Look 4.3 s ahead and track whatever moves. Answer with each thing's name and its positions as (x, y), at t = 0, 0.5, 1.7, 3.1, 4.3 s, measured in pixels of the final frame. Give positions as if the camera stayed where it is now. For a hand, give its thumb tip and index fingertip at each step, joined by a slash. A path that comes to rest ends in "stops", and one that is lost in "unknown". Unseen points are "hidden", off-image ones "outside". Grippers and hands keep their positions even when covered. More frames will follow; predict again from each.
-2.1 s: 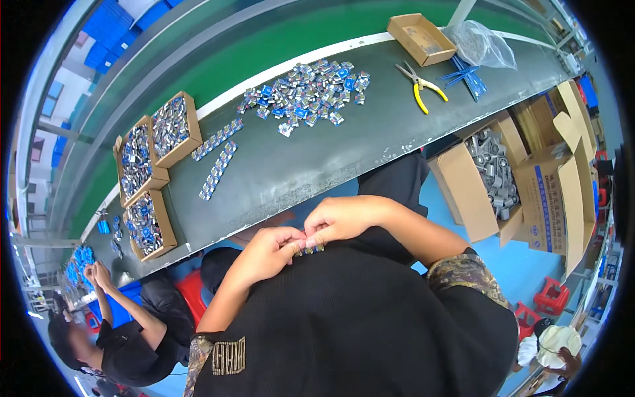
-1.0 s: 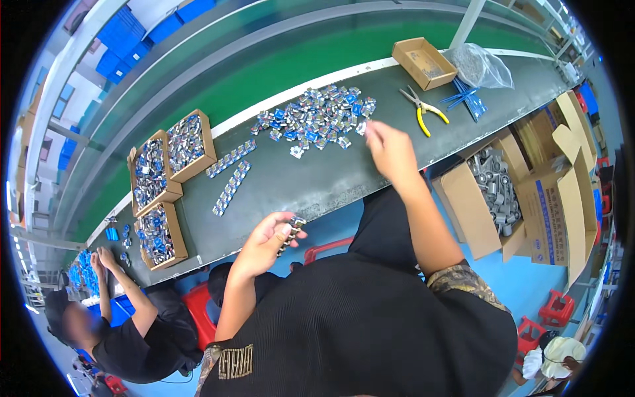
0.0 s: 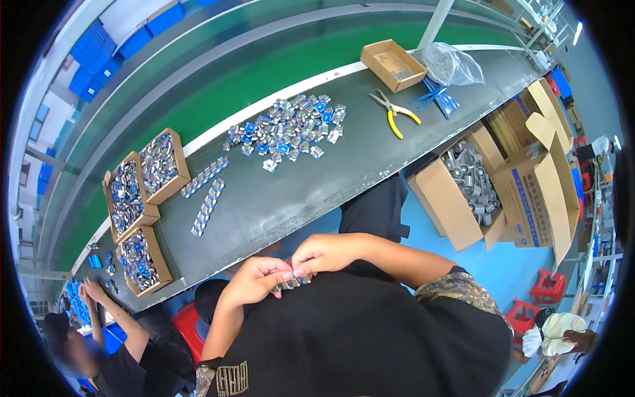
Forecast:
strip of blue and silver components: (293, 282) (279, 260) (292, 251) (287, 259) (295, 257)
left hand: (290, 276)/(293, 277) (273, 253)/(283, 252) (284, 246)/(291, 242) (281, 250)/(283, 253) (284, 249)/(290, 249)
right hand: (297, 276)/(304, 279) (336, 149)/(334, 151) (339, 118)/(341, 120) (292, 239)/(297, 237) (302, 219)/(305, 216)

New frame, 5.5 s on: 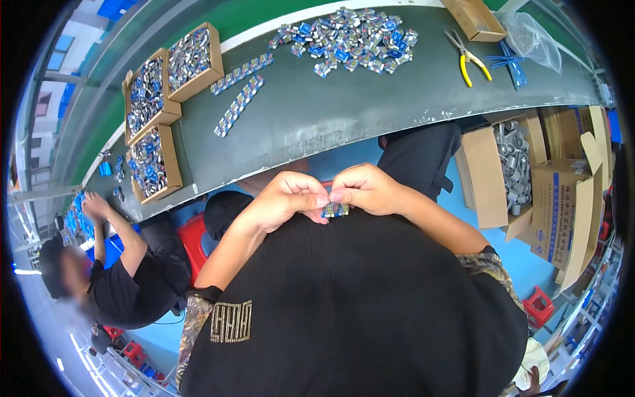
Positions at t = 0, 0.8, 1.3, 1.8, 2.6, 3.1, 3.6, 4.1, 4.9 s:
strip of blue and silver components: (238, 105) (238, 105) (252, 108) (255, 109) (304, 171) (311, 196) (296, 164) (306, 191) (298, 165)
left hand: (324, 197)/(328, 201) (337, 39)/(332, 32) (250, 122)/(237, 110) (259, 111)/(263, 106) (298, 167)/(299, 167) (314, 184)/(318, 187) (297, 151)/(307, 153) (312, 179)/(315, 185) (296, 151)/(307, 150)
right hand: (331, 199)/(339, 204) (398, 46)/(402, 47) (321, 99)/(325, 99) (297, 139)/(293, 133) (312, 165)/(315, 162) (326, 182)/(327, 182) (390, 33)/(393, 34) (320, 182)/(328, 181) (371, 43)/(377, 41)

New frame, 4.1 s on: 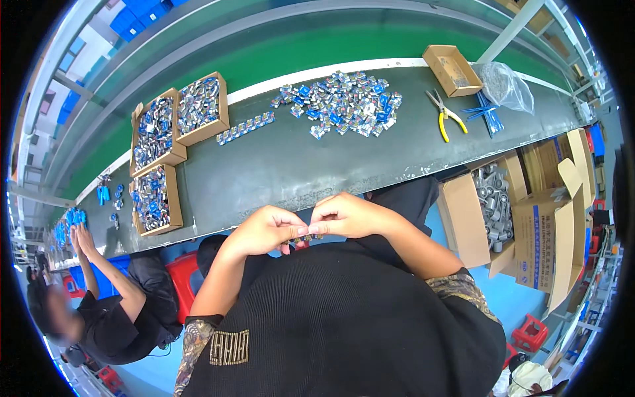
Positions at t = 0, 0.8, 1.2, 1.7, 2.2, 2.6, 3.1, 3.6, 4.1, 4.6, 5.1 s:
strip of blue and silver components: (300, 239) (292, 217) (302, 239) (283, 223) (292, 215) (299, 235) (288, 208) (292, 217) (280, 211) (279, 205) (294, 222)
left hand: (305, 229)/(307, 235) (292, 204)/(300, 203) (303, 227)/(305, 231) (285, 209)/(293, 217) (292, 203)/(297, 206) (299, 220)/(302, 225) (282, 196)/(293, 197) (289, 202)/(290, 208) (277, 197)/(285, 205) (272, 195)/(282, 201) (288, 207)/(292, 211)
right hand: (312, 232)/(319, 231) (360, 108)/(364, 105) (311, 228)/(315, 228) (318, 188)/(318, 191) (321, 156)/(324, 154) (309, 226)/(311, 227) (321, 111)/(326, 109) (297, 207)/(301, 207) (298, 180)/(298, 183) (303, 116)/(309, 113) (296, 209)/(300, 210)

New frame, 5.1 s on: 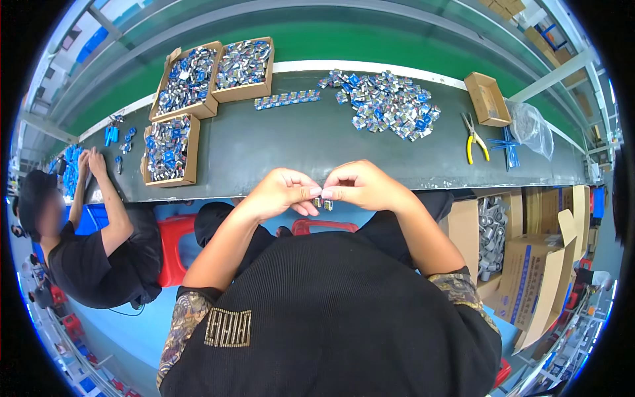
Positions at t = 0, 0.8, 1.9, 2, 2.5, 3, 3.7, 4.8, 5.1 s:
strip of blue and silver components: (287, 99) (287, 99) (291, 123) (292, 126) (276, 155) (307, 189) (319, 207) (308, 206) (300, 221)
left hand: (317, 187)/(319, 193) (318, 171)/(320, 179) (293, 105)/(288, 105) (291, 109)/(288, 110) (265, 137)/(264, 136) (300, 181)/(297, 177) (323, 197)/(323, 202) (311, 195)/(314, 197) (312, 208)/(314, 214)
right hand: (326, 191)/(328, 193) (334, 183)/(331, 187) (327, 139)/(325, 137) (318, 144)/(316, 144) (304, 165)/(301, 165) (309, 177)/(312, 184) (332, 197)/(334, 202) (319, 200)/(322, 198) (320, 211)/(321, 218)

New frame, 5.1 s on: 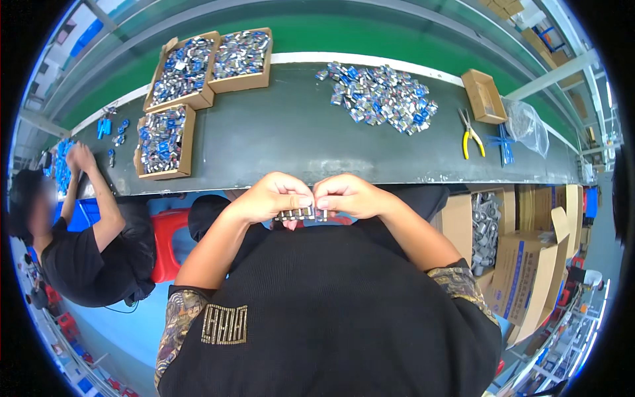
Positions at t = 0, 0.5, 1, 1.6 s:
strip of blue and silver components: (298, 213) (309, 185) (318, 205) (306, 176)
left hand: (310, 200)/(312, 206) (311, 171)/(316, 172) (320, 196)/(320, 200) (305, 162)/(312, 167)
right hand: (318, 203)/(319, 210) (360, 95)/(363, 94) (326, 198)/(327, 200) (371, 89)/(373, 89)

